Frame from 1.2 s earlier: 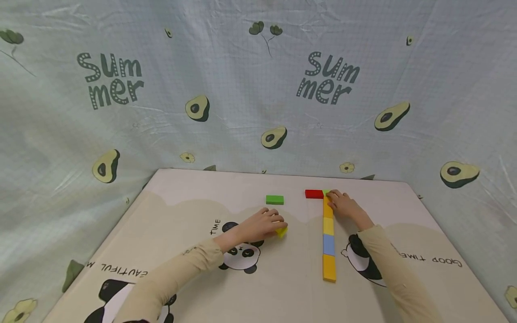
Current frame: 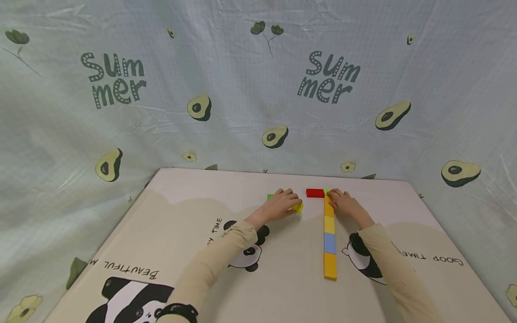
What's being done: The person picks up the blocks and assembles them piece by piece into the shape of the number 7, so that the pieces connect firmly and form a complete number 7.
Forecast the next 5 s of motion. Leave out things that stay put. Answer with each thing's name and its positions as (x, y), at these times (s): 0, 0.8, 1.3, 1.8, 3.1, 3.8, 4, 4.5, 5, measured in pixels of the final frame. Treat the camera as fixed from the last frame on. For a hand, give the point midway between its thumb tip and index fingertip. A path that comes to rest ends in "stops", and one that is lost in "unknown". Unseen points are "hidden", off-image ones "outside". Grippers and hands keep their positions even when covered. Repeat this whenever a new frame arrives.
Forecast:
small yellow cube block: (298, 207) (301, 202) (299, 204) (300, 204) (300, 202) (301, 195) stops

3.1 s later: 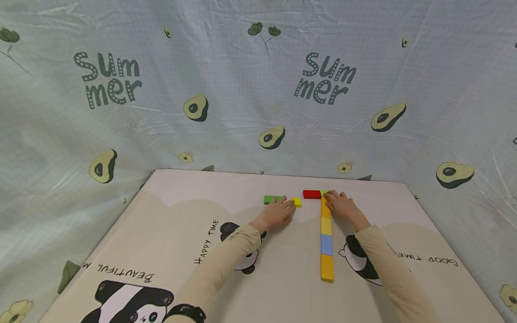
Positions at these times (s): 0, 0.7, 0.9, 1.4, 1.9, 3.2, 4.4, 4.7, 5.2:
left hand: (290, 212) (292, 204) (292, 204) (294, 203) (295, 202) (285, 198) (272, 201) stops

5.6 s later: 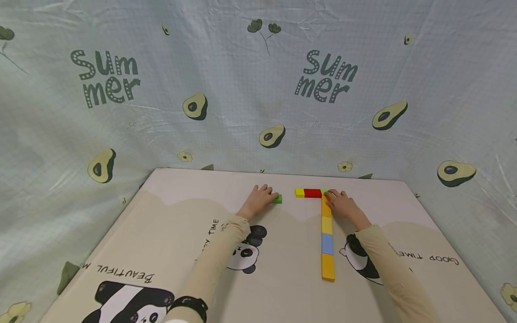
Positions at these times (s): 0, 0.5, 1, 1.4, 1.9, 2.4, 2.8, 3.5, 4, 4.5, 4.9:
green rectangular block: (275, 198) (280, 197) (288, 197) (289, 198) (289, 197) (287, 197) (288, 198) (288, 196) (287, 194) stops
left hand: (271, 198) (275, 196) (283, 196) (284, 197) (283, 197) (279, 203) (278, 204) (282, 205) (282, 203) stops

